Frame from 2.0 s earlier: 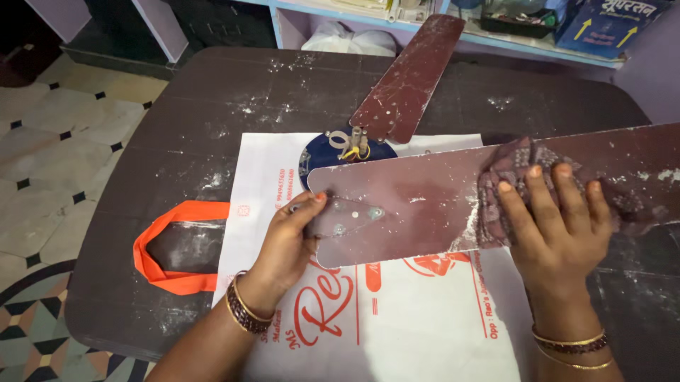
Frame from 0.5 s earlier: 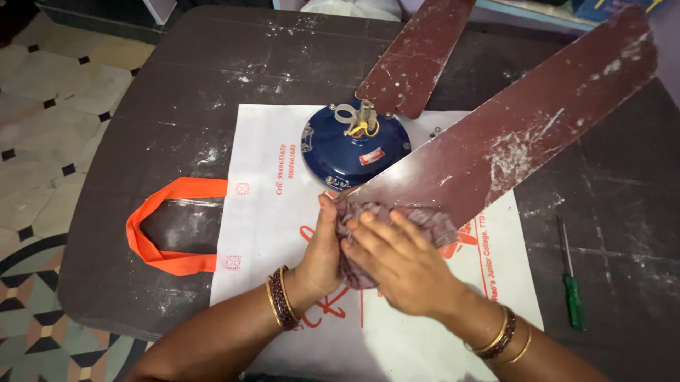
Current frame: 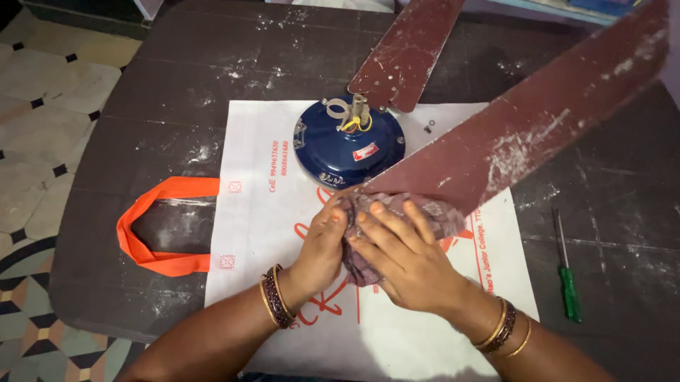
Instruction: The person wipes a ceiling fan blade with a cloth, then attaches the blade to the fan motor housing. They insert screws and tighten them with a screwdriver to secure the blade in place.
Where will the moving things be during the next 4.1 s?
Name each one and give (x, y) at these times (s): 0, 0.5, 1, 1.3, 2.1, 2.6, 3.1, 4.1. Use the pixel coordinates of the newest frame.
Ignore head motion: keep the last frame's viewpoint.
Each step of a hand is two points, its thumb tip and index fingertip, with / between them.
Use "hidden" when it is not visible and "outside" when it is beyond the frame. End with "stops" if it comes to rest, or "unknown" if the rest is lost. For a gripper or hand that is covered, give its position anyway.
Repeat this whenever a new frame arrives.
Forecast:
detached maroon fan blade: (510, 138) (526, 161) (514, 114) (525, 181) (515, 211) (505, 188) (505, 185) (497, 177)
maroon checkered cloth: (398, 228) (393, 235) (426, 211) (484, 203) (555, 178) (429, 178) (384, 232) (511, 142)
left hand: (337, 209)/(367, 189) (331, 206)/(370, 201) (328, 186)/(345, 175) (329, 190)/(351, 165) (365, 221)/(351, 246) (327, 193)/(373, 220) (314, 188)/(372, 194) (311, 188)/(341, 184)
right hand: (387, 260)/(361, 234) (376, 261)/(352, 232) (422, 228)/(398, 212) (471, 208)/(461, 210) (568, 189)/(567, 181) (401, 223)/(412, 170) (363, 273)/(350, 245) (470, 197)/(483, 144)

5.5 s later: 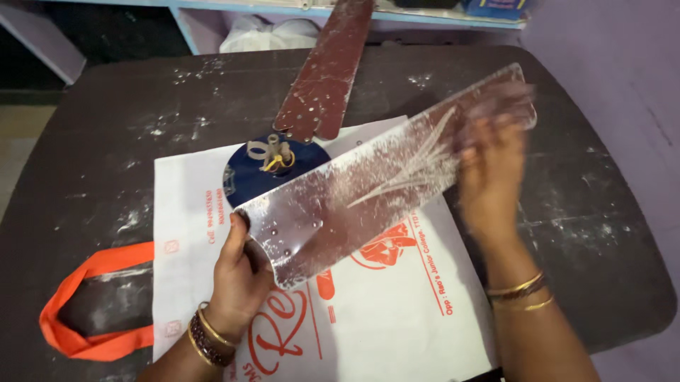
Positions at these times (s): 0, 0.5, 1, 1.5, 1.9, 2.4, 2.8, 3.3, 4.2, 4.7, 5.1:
detached maroon fan blade: (393, 175) (410, 193) (434, 190) (429, 173) (431, 188) (427, 168) (433, 176) (427, 171) (400, 181) (397, 183) (408, 169)
maroon checkered cloth: (497, 117) (546, 116) (384, 197) (333, 253) (332, 240) (422, 160) (376, 185) (383, 189) (444, 137) (535, 109) (344, 212)
left hand: (235, 211)/(273, 203) (244, 226)/(275, 209) (249, 223)/(291, 209) (253, 229)/(315, 223) (271, 243)/(323, 228) (256, 219)/(284, 233) (260, 232)/(308, 225) (265, 231)/(299, 220) (232, 215)/(262, 198) (227, 215)/(253, 194) (238, 216)/(276, 199)
right hand: (464, 149)/(477, 115) (519, 129)/(557, 94) (347, 258)/(354, 199) (324, 306)/(300, 287) (323, 297)/(303, 267) (387, 208)/(401, 160) (355, 235)/(350, 187) (357, 243)/(351, 196) (408, 190)/(418, 139) (502, 131)/(535, 92) (334, 271)/(314, 234)

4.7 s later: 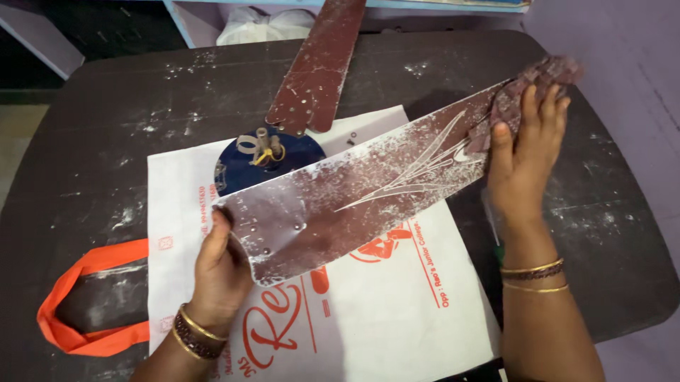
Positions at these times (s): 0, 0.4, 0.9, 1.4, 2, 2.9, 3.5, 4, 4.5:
detached maroon fan blade: (388, 178) (398, 164) (415, 171) (414, 161) (411, 162) (424, 211) (399, 170) (381, 174) (365, 156)
maroon checkered cloth: (526, 101) (335, 208) (353, 191) (321, 250) (348, 206) (324, 237) (358, 198) (421, 140) (465, 121)
left hand: (215, 213)/(242, 191) (226, 214)/(265, 196) (246, 233)/(293, 224) (230, 225)/(287, 211) (232, 228)/(278, 221) (266, 243)/(305, 229) (230, 221)/(261, 208) (187, 210)/(215, 200) (164, 210)/(191, 190)
right hand: (493, 124)/(527, 84) (324, 268)/(303, 231) (324, 255)/(319, 204) (340, 281)/(309, 278) (331, 267)/(315, 227) (309, 296)/(288, 258) (339, 258)/(326, 213) (387, 204)/(396, 151) (434, 171)/(438, 133)

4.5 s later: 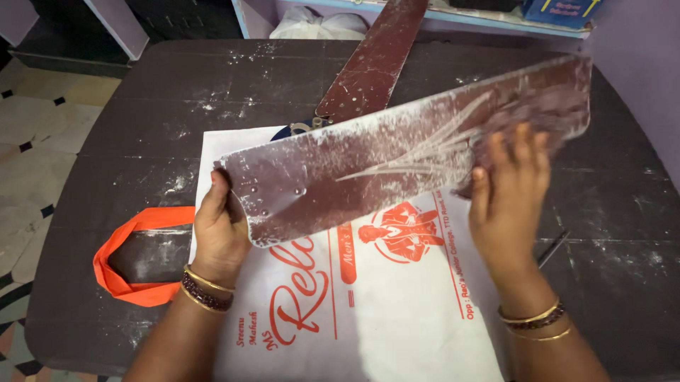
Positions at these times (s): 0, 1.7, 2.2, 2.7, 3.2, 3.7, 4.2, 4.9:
detached maroon fan blade: (409, 152) (482, 151) (493, 152) (527, 140) (518, 139) (503, 140) (516, 145) (533, 140)
maroon checkered cloth: (521, 127) (365, 269) stops
blue fan motor with one attached blade: (306, 129) (306, 129) (306, 129) (314, 160) (311, 164) (312, 166) (321, 174) (324, 181)
left hand: (214, 175)/(239, 161) outside (338, 377)/(364, 359) (322, 151)/(312, 92) (329, 161)/(306, 140) (325, 155)/(303, 126) (329, 165)/(320, 142) (324, 170)/(320, 148)
right hand: (480, 174)/(491, 135) (490, 162)/(470, 158) (500, 163)/(479, 156) (542, 151)/(533, 145) (533, 152)/(522, 146) (513, 148)/(501, 139) (534, 146)/(522, 137) (568, 144)/(544, 137)

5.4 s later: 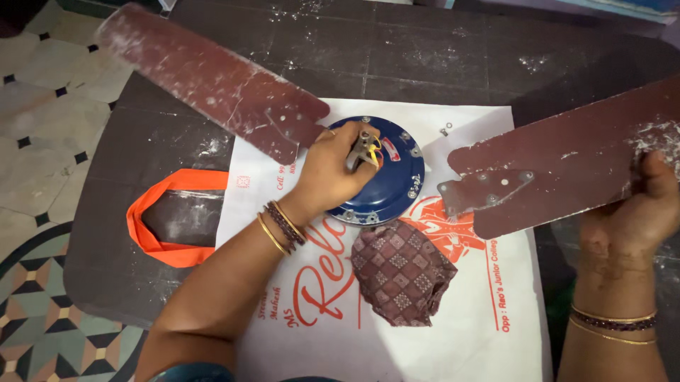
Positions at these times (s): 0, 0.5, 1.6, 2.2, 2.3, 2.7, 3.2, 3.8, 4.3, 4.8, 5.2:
detached maroon fan blade: (606, 151) (611, 143) (555, 173) (570, 171) (579, 175) (631, 169) (593, 133) (625, 200) (622, 206) (613, 184) (611, 130)
maroon checkered cloth: (402, 272) (402, 272) (402, 272) (402, 272) (402, 272) (402, 272) (403, 274) (487, 194) (511, 188) (468, 198) (493, 207)
left hand: (373, 163)/(373, 134) (355, 181)/(378, 127) (415, 222)/(440, 192) (425, 226)/(431, 204) (425, 225)/(431, 203) (424, 229)/(423, 163) (405, 192)/(413, 174) (434, 234)/(445, 207) (433, 223)/(438, 191) (412, 204)/(418, 178) (402, 184)/(414, 161)
right hand: (654, 156)/(627, 135) (641, 152)/(615, 144) (559, 207)/(546, 219) (473, 208)/(458, 166) (487, 200)/(468, 165) (495, 202)/(492, 184) (397, 318)/(376, 282) (492, 239)/(495, 231) (506, 217)/(504, 199) (444, 245)/(428, 227) (505, 252)/(492, 229)

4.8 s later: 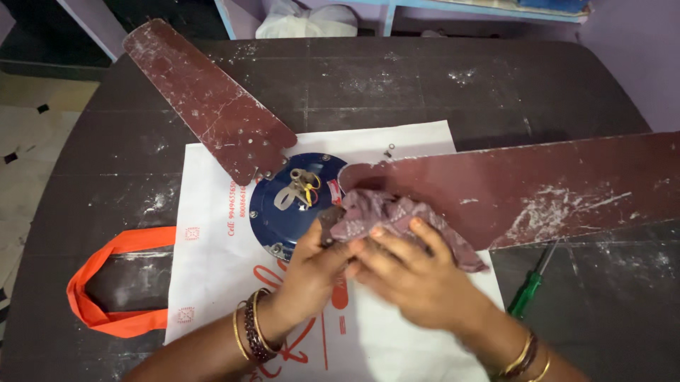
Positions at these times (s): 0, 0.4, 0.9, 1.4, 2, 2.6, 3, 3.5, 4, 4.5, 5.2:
detached maroon fan blade: (521, 193) (506, 149) (528, 196) (428, 123) (373, 82) (292, 71) (302, 78) (295, 75) stops
maroon checkered cloth: (404, 223) (423, 230) (397, 218) (609, 133) (408, 297) (403, 214) (341, 207) (308, 231) (379, 199) (348, 175) (356, 211)
left hand: (355, 236)/(359, 209) (342, 219)/(351, 195) (343, 227)/(350, 207) (241, 163)/(244, 147) (191, 183)/(204, 165) (212, 181)/(240, 161) (223, 183)/(252, 161) (222, 189)/(251, 171) (222, 186)/(246, 159) (230, 193)/(243, 170) (236, 191)/(255, 173)
right hand: (389, 271)/(371, 257) (441, 271)/(424, 252) (397, 262)/(377, 236) (605, 172)/(597, 164) (405, 249)/(386, 224) (416, 201)/(403, 189) (328, 187)/(320, 159) (285, 272)/(264, 235) (399, 197)/(380, 190) (380, 202)/(350, 170) (374, 247)/(362, 231)

